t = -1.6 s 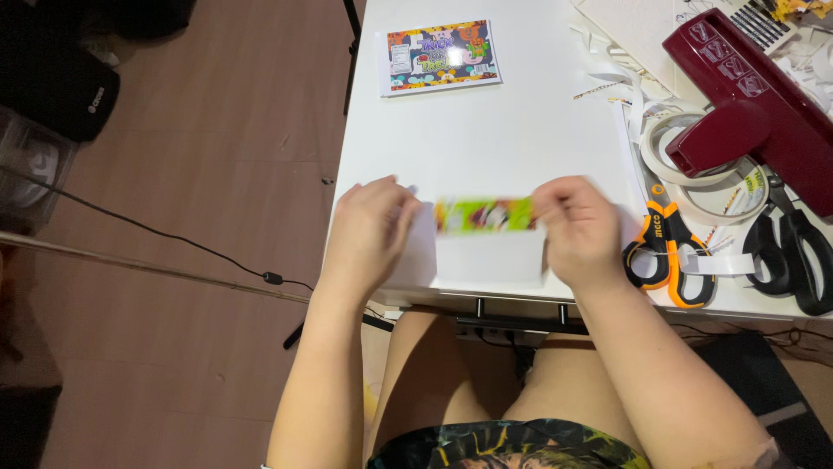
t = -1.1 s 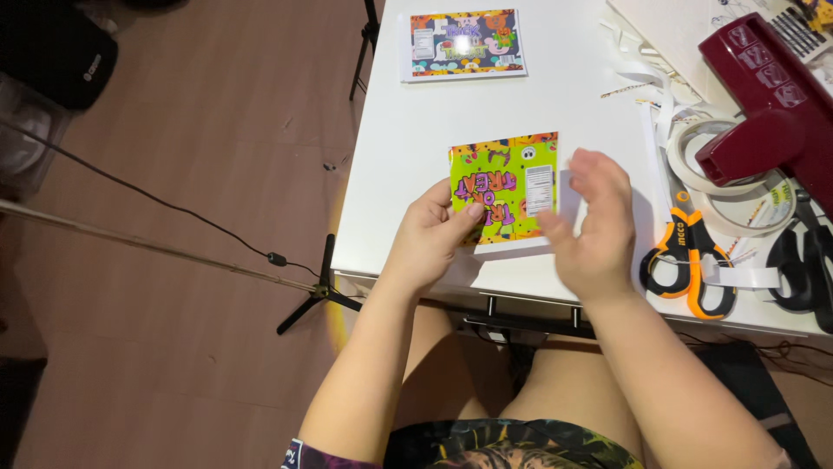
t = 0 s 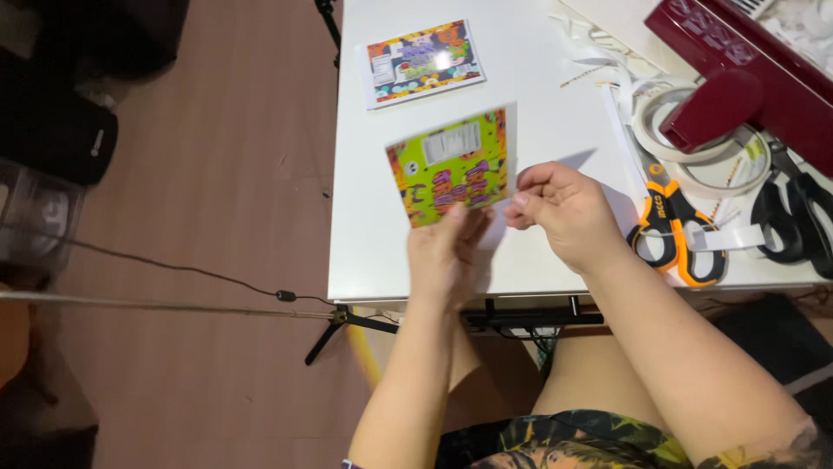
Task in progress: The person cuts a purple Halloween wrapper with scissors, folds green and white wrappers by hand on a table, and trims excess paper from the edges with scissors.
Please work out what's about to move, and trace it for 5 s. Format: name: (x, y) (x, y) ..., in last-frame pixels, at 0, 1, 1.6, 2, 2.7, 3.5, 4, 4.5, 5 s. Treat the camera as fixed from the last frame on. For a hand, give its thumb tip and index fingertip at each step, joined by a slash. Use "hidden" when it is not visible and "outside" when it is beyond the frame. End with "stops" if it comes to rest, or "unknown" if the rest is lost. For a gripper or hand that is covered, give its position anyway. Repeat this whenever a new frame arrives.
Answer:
green Trick or Treat wrapper: (450, 167) (473, 175) (462, 195) (457, 197) (458, 210) (447, 208) stops
left hand: (461, 189)/(465, 195) (454, 219)/(428, 192) (464, 217)/(425, 167) (458, 217)/(415, 172) (446, 228)/(390, 169) (525, 264)/(484, 222) (447, 296)/(435, 255) (438, 295)/(434, 261) (439, 293)/(431, 263)
right hand: (514, 198)/(517, 179) (519, 188)/(529, 160) (509, 202)/(516, 157) (505, 205)/(513, 158) (501, 215)/(491, 202) (505, 221)/(489, 206) (506, 223)/(489, 206) (466, 264)/(455, 240) (505, 260)/(500, 235)

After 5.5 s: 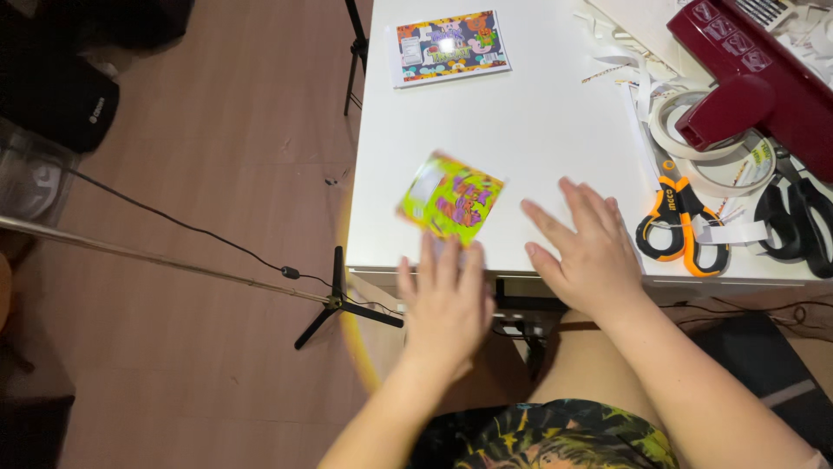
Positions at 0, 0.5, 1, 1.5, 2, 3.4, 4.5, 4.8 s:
green Trick or Treat wrapper: (453, 198) (462, 231) (465, 234) (461, 231) (471, 242) (522, 254) (519, 237) (525, 246)
left hand: (484, 288)/(475, 245) (523, 297)/(518, 263) (518, 298)/(517, 263) (512, 293)/(515, 260) (485, 264)/(491, 252) (522, 270)/(523, 263) (500, 253)/(503, 226) (492, 275)/(496, 240)
right hand: (530, 242)/(528, 203) (520, 256)/(508, 234) (502, 206)/(496, 181) (527, 301)/(517, 268) (543, 274)/(539, 260) (554, 256)/(539, 232) (561, 237)/(556, 225) (542, 263)/(545, 228)

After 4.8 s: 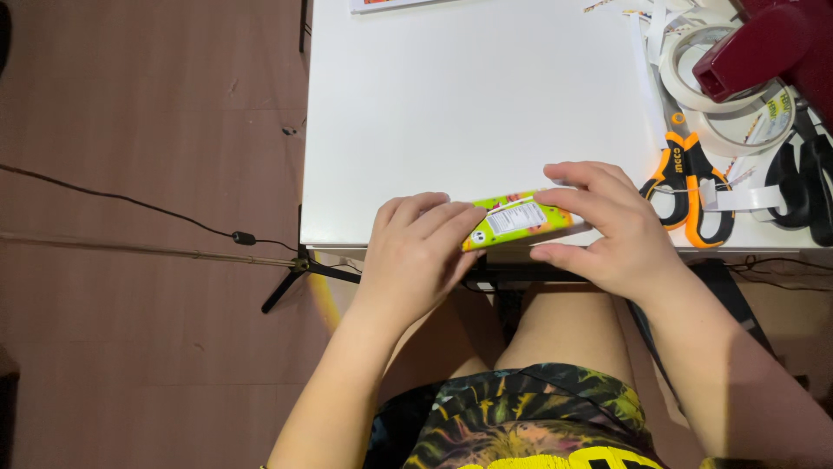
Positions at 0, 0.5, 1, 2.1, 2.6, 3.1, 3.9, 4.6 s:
green Trick or Treat wrapper: (515, 219) (546, 252) (541, 241) (538, 242) (548, 257) (555, 286) (542, 267) (502, 205)
left hand: (476, 252)/(481, 213) (508, 254)/(505, 215) (505, 241)/(502, 204) (502, 225)/(504, 211) (512, 238)/(517, 224) (522, 255)/(530, 254) (499, 254)/(498, 246) (476, 242)/(476, 222)
right hand: (534, 238)/(540, 198) (575, 252)/(566, 218) (580, 230)/(581, 200) (558, 220)/(553, 208) (570, 233)/(565, 218) (570, 263)/(561, 249) (590, 254)/(584, 230) (540, 232)/(538, 225)

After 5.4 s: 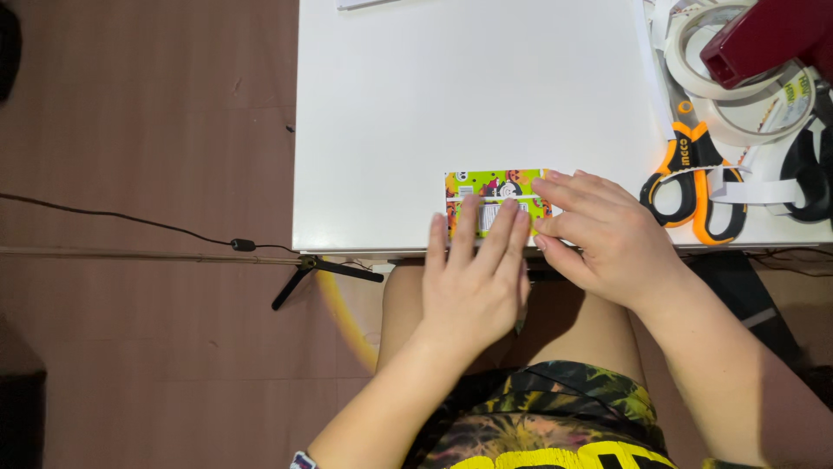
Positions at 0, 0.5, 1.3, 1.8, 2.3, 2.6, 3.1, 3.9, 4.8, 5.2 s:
green Trick or Treat wrapper: (498, 203) (500, 208) (507, 208) (508, 203) (509, 203) (505, 202) (503, 202) (518, 201) (529, 224) (507, 261)
left hand: (517, 261)/(527, 212) (447, 273)/(461, 226) (473, 237)/(482, 196) (483, 226)/(477, 195) (482, 224)/(477, 196) (480, 223)/(477, 193) (561, 245)/(558, 199) (491, 257)/(507, 240) (505, 265)/(506, 269) (484, 298)/(470, 320)
right hand: (536, 236)/(540, 230) (521, 242)/(521, 219) (548, 245)/(545, 211) (530, 253)/(533, 203) (491, 273)/(507, 209) (525, 257)/(556, 195) (558, 237)/(561, 192) (518, 259)/(520, 221) (532, 267)/(545, 234) (547, 290)/(551, 286)

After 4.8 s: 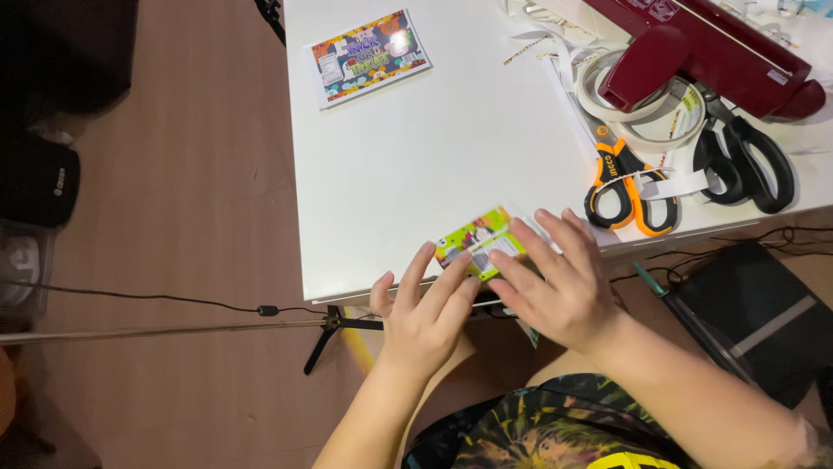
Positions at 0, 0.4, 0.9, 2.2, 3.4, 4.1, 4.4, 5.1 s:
green Trick or Treat wrapper: (482, 246) (469, 278) (464, 285) (496, 303) (489, 327) (510, 330) (528, 326) (484, 313)
left hand: (468, 282)/(472, 286) (454, 311)/(448, 332) (452, 326)/(445, 340) (498, 362)/(486, 325) (494, 362)/(483, 327) (458, 367)/(457, 343) (523, 387)/(520, 376) (483, 353)/(474, 316)
right hand: (492, 280)/(493, 252) (505, 297)/(509, 293) (525, 298)/(530, 284) (514, 381)/(532, 311) (534, 365)/(521, 345) (567, 314)/(568, 279) (546, 341)/(531, 292) (531, 319)/(530, 276)

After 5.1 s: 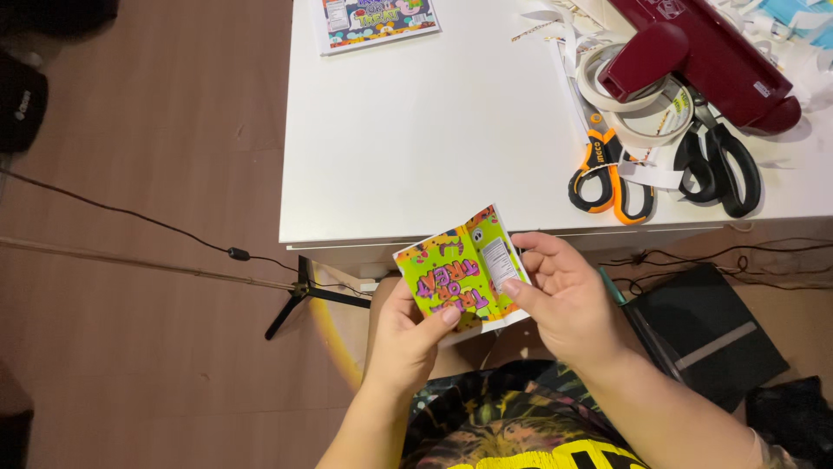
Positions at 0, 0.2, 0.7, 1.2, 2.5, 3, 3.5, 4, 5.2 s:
green Trick or Treat wrapper: (462, 274) (459, 272) (443, 264) (427, 259) (387, 258) (377, 247) (381, 252) stops
orange and black scissors: (603, 143) (603, 143) (603, 143) (596, 145) (516, 240) (484, 333) (485, 337) (483, 338) (499, 340)
left hand: (456, 309)/(451, 276) (454, 315)/(459, 271) (459, 288)/(450, 260) (442, 284)/(436, 254) (404, 281)/(394, 246) (397, 275)/(391, 242) (401, 280)/(393, 246) (399, 284)/(393, 249) (403, 285)/(397, 254)
right hand: (506, 284)/(511, 243) (499, 289)/(511, 245) (550, 249)/(559, 213) (587, 189)/(611, 154) (518, 309)/(512, 233) (523, 395)/(476, 310) (525, 397)/(474, 317) (523, 403)/(473, 319) (509, 394)/(489, 323)

